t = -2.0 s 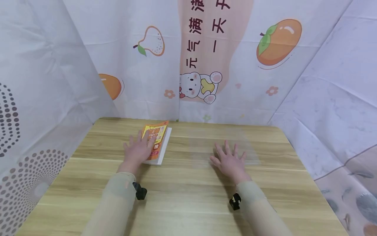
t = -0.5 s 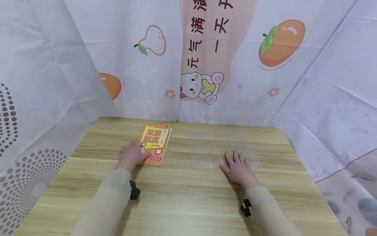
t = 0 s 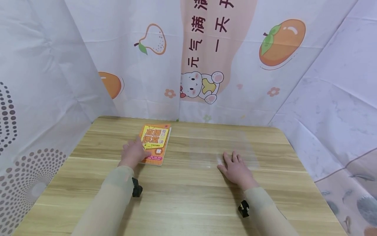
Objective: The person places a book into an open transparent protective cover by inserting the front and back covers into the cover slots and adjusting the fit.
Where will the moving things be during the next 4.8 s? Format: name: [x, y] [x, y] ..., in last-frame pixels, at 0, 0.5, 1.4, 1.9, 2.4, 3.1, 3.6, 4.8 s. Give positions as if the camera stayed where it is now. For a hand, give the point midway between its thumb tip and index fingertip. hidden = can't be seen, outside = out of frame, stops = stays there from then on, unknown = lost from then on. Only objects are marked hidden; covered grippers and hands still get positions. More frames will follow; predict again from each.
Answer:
orange and yellow paperback book: [154, 144] [152, 145] [146, 135] [148, 126] [155, 124] [163, 125] [173, 126] [201, 134]
transparent plastic book cover: [222, 149] [219, 150] [215, 152] [210, 155] [202, 159] [193, 160] [192, 161] [197, 162]
left hand: [145, 145] [144, 148] [139, 137] [138, 129] [146, 126] [154, 127] [163, 127] [192, 135]
right hand: [225, 160] [223, 161] [219, 164] [212, 167] [205, 171] [208, 165] [232, 160] [241, 163]

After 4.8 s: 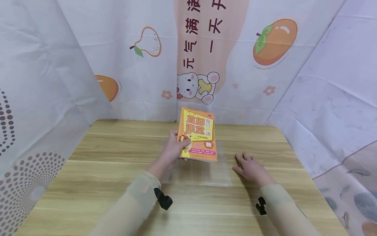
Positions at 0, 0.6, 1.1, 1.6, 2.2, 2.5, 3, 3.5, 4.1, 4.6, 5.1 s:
orange and yellow paperback book: [197, 134] [207, 144] [206, 153] [204, 155] [207, 158] [209, 160] stops
left hand: [189, 136] [199, 144] [199, 152] [196, 155] [196, 160] [198, 164] [198, 168] [195, 161] [175, 163] [172, 166] [173, 170]

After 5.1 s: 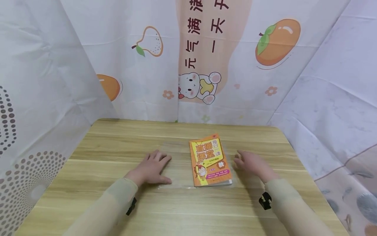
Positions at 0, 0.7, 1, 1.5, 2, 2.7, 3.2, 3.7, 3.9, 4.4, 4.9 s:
right hand: [239, 156] [220, 157] [217, 153] [207, 152] [202, 152] [198, 155] [194, 159] [194, 160] stops

